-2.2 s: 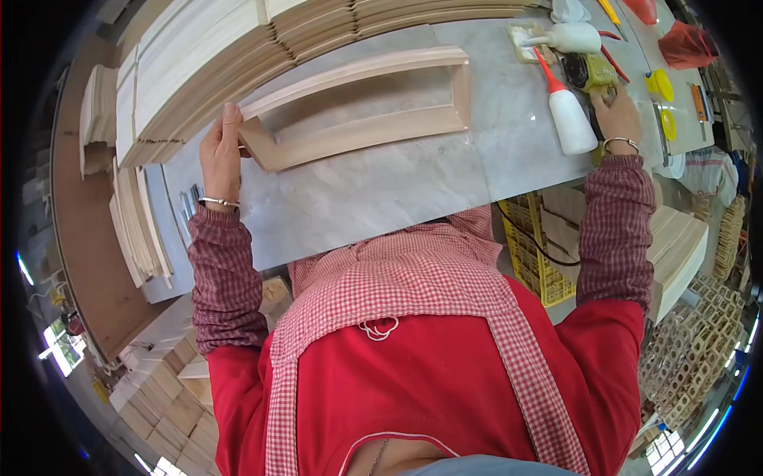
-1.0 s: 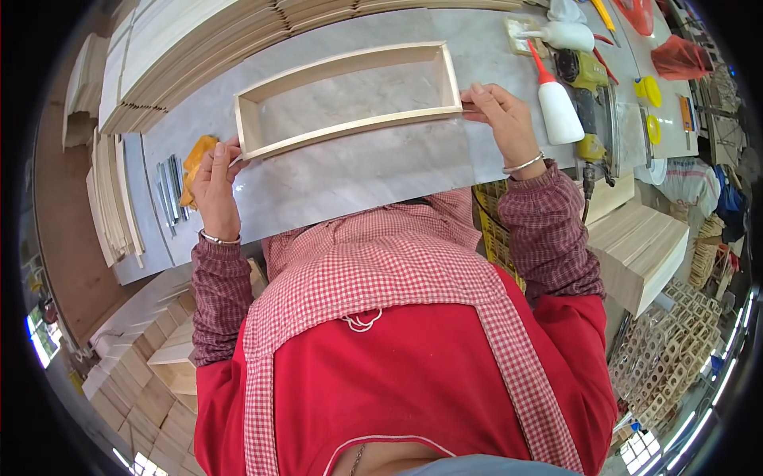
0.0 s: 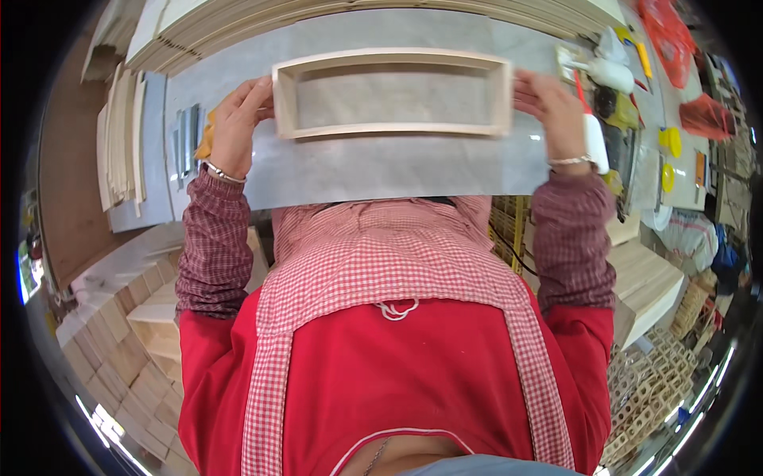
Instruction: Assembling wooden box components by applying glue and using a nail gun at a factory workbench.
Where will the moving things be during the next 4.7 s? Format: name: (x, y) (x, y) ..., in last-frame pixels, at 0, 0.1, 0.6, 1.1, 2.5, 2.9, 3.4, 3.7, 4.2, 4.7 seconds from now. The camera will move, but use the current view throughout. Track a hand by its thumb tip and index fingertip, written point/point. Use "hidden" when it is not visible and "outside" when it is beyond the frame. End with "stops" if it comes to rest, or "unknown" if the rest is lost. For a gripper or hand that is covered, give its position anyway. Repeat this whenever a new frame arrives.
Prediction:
white glue bottle with red nozzle: (594, 137) (594, 137) (581, 130) (584, 99) (391, 34) (400, 8) (477, 24) (538, 49) (595, 94) (595, 122)
left hand: (261, 83)/(275, 79) (274, 87)/(279, 83) (269, 93)/(273, 87) (263, 123)/(262, 117) unknown
right hand: (536, 77)/(518, 76) (544, 88)/(537, 80) (571, 148)/(594, 135) (615, 119)/(611, 85) (406, 9)/outside outside (494, 4)/outside (560, 38)/(567, 33) (618, 91)/(621, 83) (619, 125)/(623, 114)

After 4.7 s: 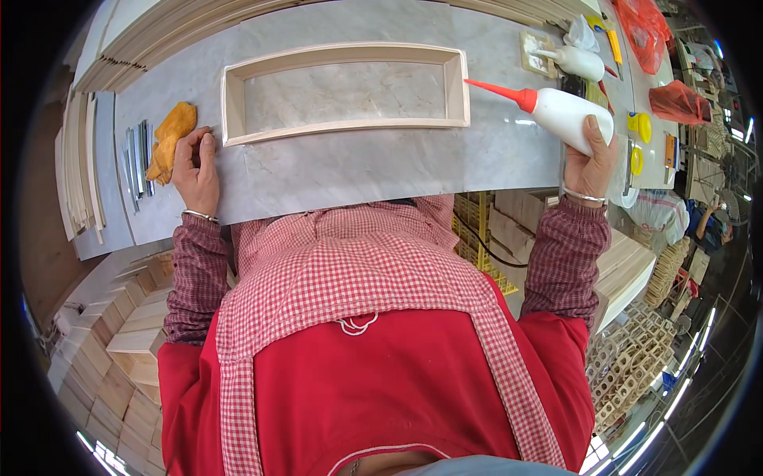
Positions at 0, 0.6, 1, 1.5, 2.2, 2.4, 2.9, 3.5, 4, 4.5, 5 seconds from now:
white glue bottle with red nozzle: (563, 115) (444, 94) (311, 98) (397, 108) (559, 170) (567, 167) (570, 125) (556, 132) stops
thin wooden panel: hidden hidden hidden hidden hidden hidden hidden (636, 283) (642, 282) (385, 170) (358, 72)
left hand: (208, 139)/(207, 130) (213, 133)/(212, 126) (214, 133)/(214, 128) (214, 134)/(213, 127) (208, 134)/(206, 126) (205, 135)/(203, 128) (206, 135)/(207, 127) (200, 134)/(202, 125) (196, 142)/(196, 132) (365, 226)/(423, 122) (339, 134)/(374, 58)

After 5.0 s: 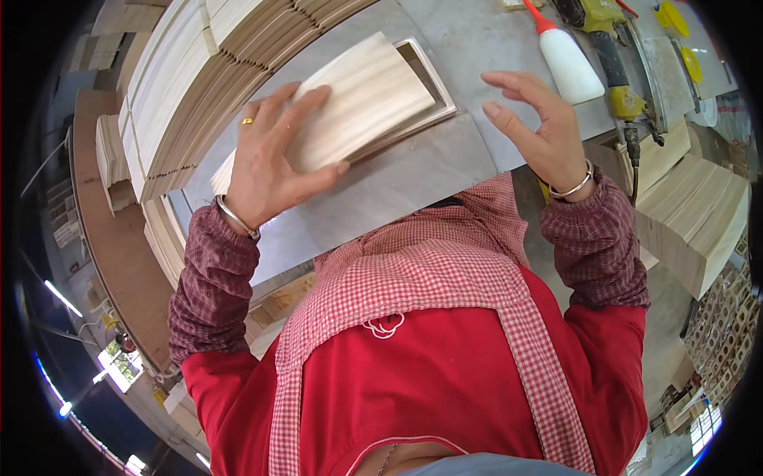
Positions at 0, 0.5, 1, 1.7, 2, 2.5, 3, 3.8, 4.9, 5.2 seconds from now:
yellow pneumatic nail gun: (604, 42) (604, 42) (604, 42) (604, 42) (604, 42) (604, 42) (604, 42) (604, 42) (604, 42) (594, 19)
thin wooden panel: (328, 113) (348, 112) (350, 111) (349, 112) (345, 117) (341, 121) (347, 120) (350, 117) stops
left hand: (341, 169)/(333, 94) (366, 158)/(365, 88) (361, 159)/(361, 91) (361, 161)/(359, 92) (362, 166)/(359, 94) (361, 167)/(358, 95) (385, 160)/(373, 79) (395, 146)/(383, 71) (409, 132)/(387, 64) (410, 126)/(379, 60)
right hand: (488, 116)/(484, 81) (469, 124)/(462, 103) (464, 119)/(460, 105) (463, 125)/(460, 108) (441, 93)/(439, 76) (433, 96)/(429, 69) (448, 98)/(444, 80) (458, 131)/(450, 107) (617, 70)/(632, 49) (599, 53)/(619, 32)

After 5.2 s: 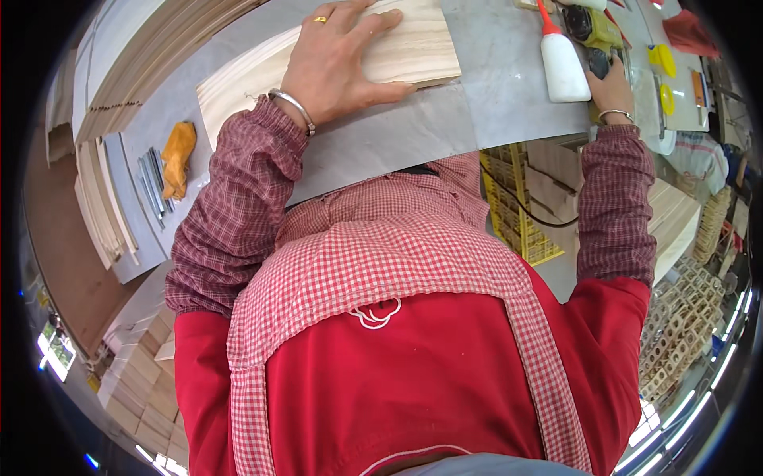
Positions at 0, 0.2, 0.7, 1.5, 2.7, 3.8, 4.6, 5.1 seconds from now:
yellow pneumatic nail gun: (596, 42) (594, 39) (582, 69) (540, 57) outside (544, 51) (555, 127) (544, 128)
left hand: (413, 86)/(401, 14) (415, 86)/(401, 13) (414, 76)/(405, 13) (425, 100)/(428, 36) (417, 83)/(410, 19) (411, 77)/(411, 15) (426, 87)/(416, 14) (381, 105)/(374, 23)
right hand: (588, 69)/(611, 58) (593, 63)/(613, 54) (605, 128)/(604, 101) (565, 93)/(572, 87) (568, 64)/(571, 57) (582, 100)/(578, 71) (566, 174)/(564, 159) (560, 174)/(557, 150)

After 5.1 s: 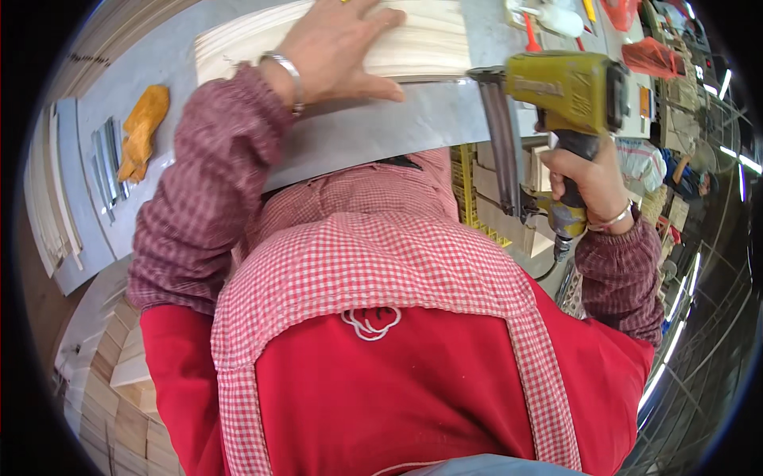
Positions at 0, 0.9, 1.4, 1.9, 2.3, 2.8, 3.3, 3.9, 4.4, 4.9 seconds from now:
yellow pneumatic nail gun: (563, 109) (569, 103) (546, 90) (570, 52) (565, 53) (565, 64) (505, 58) (512, 65) (508, 72) (505, 91)
left hand: (388, 85)/(396, 9) (347, 80)/(339, 2) (336, 85)/(331, 8) (327, 92)/(358, 10) (334, 112)/(377, 25) (385, 136)/(396, 107) (420, 170)/(431, 147) (432, 173)/(442, 151) (430, 171)/(440, 148) (437, 172)/(445, 150)
right hand: (549, 156)/(544, 137) (553, 171)/(545, 141) (540, 163)/(541, 146) (554, 123)/(548, 100) (554, 124)/(539, 85) (553, 132)/(548, 104) (515, 130)/(512, 113) (521, 146)/(518, 126) (527, 157)/(522, 119) (520, 161)/(509, 137)

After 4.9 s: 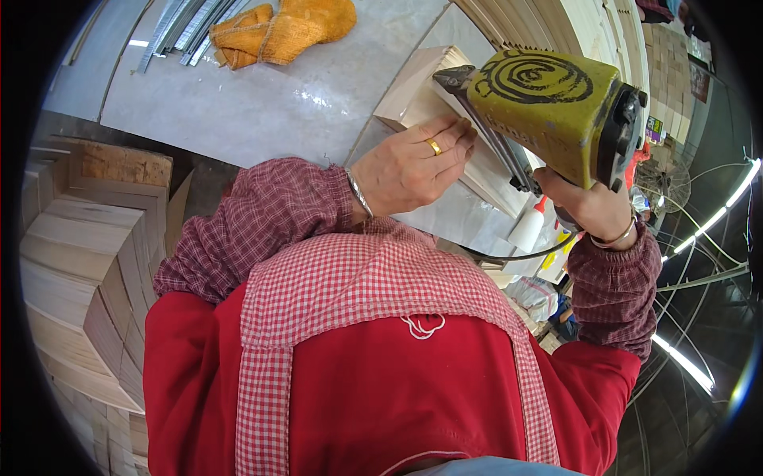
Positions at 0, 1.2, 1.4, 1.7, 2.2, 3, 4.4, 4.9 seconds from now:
rectangular wooden box frame: (405, 90) (405, 90) (405, 90) (405, 90) (405, 90) hidden (111, 448) (95, 378)
yellow pneumatic nail gun: (551, 117) (573, 141) (570, 150) (571, 149) (602, 195) (589, 207) hidden hidden
thin wooden panel: (459, 124) (459, 124) (459, 124) (459, 124) (459, 124) (544, 120) (108, 449) (92, 376)
left hand: (454, 164)/(471, 146) (445, 64)/(466, 45) (451, 47)/(464, 33) (425, 109)/(439, 88) (286, 24)/outside (470, 130)/(535, 72) unknown
right hand: (540, 174)/(541, 151) (557, 196)/(560, 171) (556, 199)/(558, 186) (560, 200)/(564, 185) (587, 214)/(586, 214) (576, 218)/(591, 223) (408, 174)/(363, 91) (451, 151)/(418, 101)

